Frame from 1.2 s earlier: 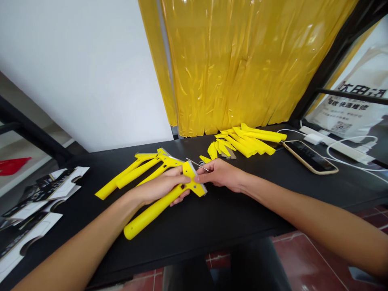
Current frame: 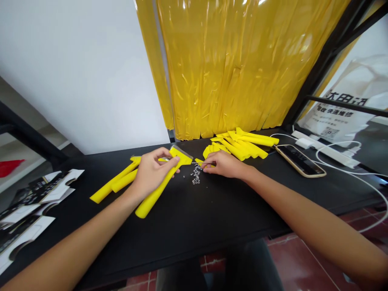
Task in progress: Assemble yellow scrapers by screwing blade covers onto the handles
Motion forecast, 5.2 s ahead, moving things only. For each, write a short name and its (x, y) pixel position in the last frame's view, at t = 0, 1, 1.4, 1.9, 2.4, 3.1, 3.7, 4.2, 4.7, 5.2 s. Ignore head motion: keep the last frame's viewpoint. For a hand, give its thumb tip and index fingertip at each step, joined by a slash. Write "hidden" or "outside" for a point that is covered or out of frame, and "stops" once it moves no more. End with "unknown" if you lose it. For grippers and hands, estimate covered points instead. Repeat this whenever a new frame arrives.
yellow scraper with metal blade: (165, 179) (168, 183) (169, 182) (169, 185) (176, 195) (177, 200) (177, 200) (178, 201) (179, 200) (175, 194)
small red-handled screwdriver: (212, 165) (211, 167) (208, 168) (209, 164) (208, 159) (202, 159) (202, 169) (202, 170) (201, 166) (208, 150)
left hand: (183, 160)/(175, 161) (181, 163)/(178, 165) (180, 163)/(179, 164) (182, 166)/(180, 169) (190, 175)/(191, 180) (194, 179)/(193, 183) (195, 180)/(196, 180) (196, 180)/(194, 181) (197, 181)/(194, 183) (190, 172)/(189, 176)
right hand: (206, 170)/(203, 170) (205, 171)/(204, 173) (204, 174)/(202, 174) (203, 172)/(202, 171) (198, 167)/(196, 164) (197, 164)/(198, 164) (192, 178)/(193, 177) (191, 180)/(195, 176) (192, 178)/(194, 169) (205, 157)/(205, 149)

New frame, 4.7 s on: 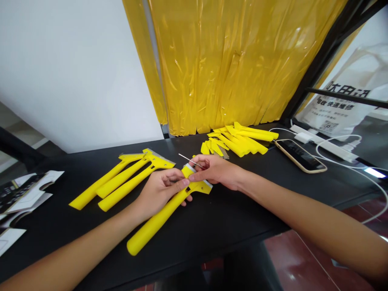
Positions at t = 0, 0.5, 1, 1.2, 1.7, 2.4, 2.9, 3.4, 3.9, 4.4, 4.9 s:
yellow scraper with metal blade: (173, 204) (168, 197) (170, 198) (170, 198) (169, 200) (159, 186) (156, 186) (153, 187) (152, 187) (152, 185) (152, 183)
small red-handled screwdriver: (198, 165) (205, 147) (209, 153) (210, 155) (209, 162) (200, 155) (198, 161) (195, 158) (195, 161) (194, 158) (194, 157)
left hand: (193, 182)/(190, 184) (185, 172)/(184, 175) (186, 173)/(185, 175) (185, 173)/(185, 175) (186, 174)/(184, 175) (171, 162)/(166, 163) (168, 160)/(162, 159) (167, 161)/(162, 157) (166, 162)/(163, 159) (164, 160)/(161, 157) (163, 158)/(160, 153)
right hand: (187, 178)/(189, 168) (202, 154)/(201, 145) (208, 158)/(210, 156) (208, 162)/(210, 161) (208, 165)/(209, 167) (200, 157)/(202, 155) (198, 157)/(202, 166) (196, 157)/(201, 165) (191, 167)/(198, 166) (193, 164)/(198, 164) (193, 162)/(197, 164)

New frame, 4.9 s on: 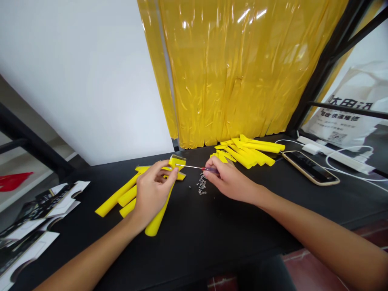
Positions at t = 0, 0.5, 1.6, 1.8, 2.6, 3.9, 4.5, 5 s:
left hand: (177, 170)/(175, 165) (178, 170)/(164, 150) (175, 172)/(172, 160) (177, 171)/(174, 164) (179, 171)/(176, 170) (178, 173)/(177, 170) (179, 168)/(175, 167) (183, 173)/(184, 176)
right hand: (204, 173)/(208, 175) (205, 172)/(209, 174) (206, 173)/(211, 184) (203, 176)/(205, 179) (204, 176)/(204, 178) (204, 172)/(209, 182) (208, 164)/(207, 168) (209, 170)/(207, 173)

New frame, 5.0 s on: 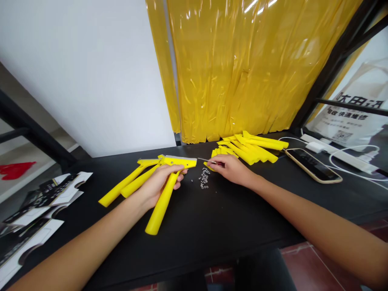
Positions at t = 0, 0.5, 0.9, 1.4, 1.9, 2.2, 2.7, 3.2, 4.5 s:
yellow scraper with metal blade: (167, 191) (169, 191) (169, 191) (169, 193) (173, 195) (173, 197) (175, 202) (176, 203) (181, 170)
small red-handled screwdriver: (213, 162) (212, 168) (212, 169) (214, 165) (219, 153) (217, 153) (210, 166) (208, 171) (208, 169)
left hand: (185, 166)/(186, 170) (182, 170)/(187, 172) (183, 171)/(188, 174) (188, 170)/(190, 175) (193, 176)/(190, 179) (194, 176)/(190, 180) (197, 180)/(191, 185) (198, 180)/(193, 184) (192, 186)/(199, 181)
right hand: (211, 165)/(209, 167) (207, 171)/(208, 172) (208, 173)/(210, 172) (210, 168)/(212, 169) (210, 156)/(213, 160) (209, 160)/(207, 160) (202, 175)/(202, 174) (202, 178)/(200, 178) (201, 178)/(203, 180)

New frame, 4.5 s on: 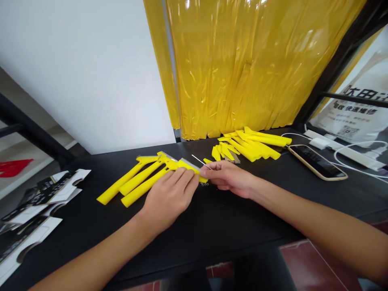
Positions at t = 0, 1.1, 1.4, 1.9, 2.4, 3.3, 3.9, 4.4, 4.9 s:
yellow scraper with metal blade: (180, 167) (170, 185) (176, 199) (182, 207) (182, 207) (172, 195) (180, 166) (172, 192) (180, 174)
small red-handled screwdriver: (208, 167) (213, 167) (213, 169) (208, 181) (207, 180) (213, 158) (208, 166) (209, 162) (207, 165)
left hand: (192, 184)/(199, 179) (184, 162)/(181, 160) (197, 176)/(194, 175) (204, 184)/(202, 184) (206, 186)/(200, 184) (192, 173)/(189, 171) (190, 181)/(196, 177) (197, 175)/(186, 180) (190, 175)/(183, 164)
right hand: (201, 176)/(203, 177) (211, 170)/(210, 170) (207, 171)/(204, 169) (205, 181)/(200, 182) (204, 180)/(202, 181) (205, 161)/(204, 173) (200, 172)/(211, 180) (201, 171)/(214, 176) (199, 172)/(211, 178)

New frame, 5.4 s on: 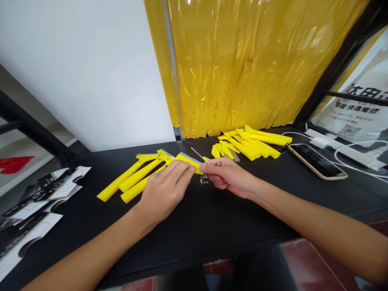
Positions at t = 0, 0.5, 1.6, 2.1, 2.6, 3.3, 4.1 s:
yellow scraper with metal blade: (184, 164) (160, 193) (180, 203) (179, 204) (180, 206) stops
small red-handled screwdriver: (207, 162) (229, 174) (209, 165) (208, 169) (200, 174) (202, 180) (202, 181)
left hand: (188, 178)/(196, 171) (181, 163)/(180, 163) (201, 179)/(203, 176) (202, 181)/(203, 175) (200, 179)/(201, 176) (201, 178)/(201, 178) (203, 181)/(202, 178)
right hand: (199, 170)/(213, 176) (234, 193)/(225, 187) (203, 174)/(201, 174) stops

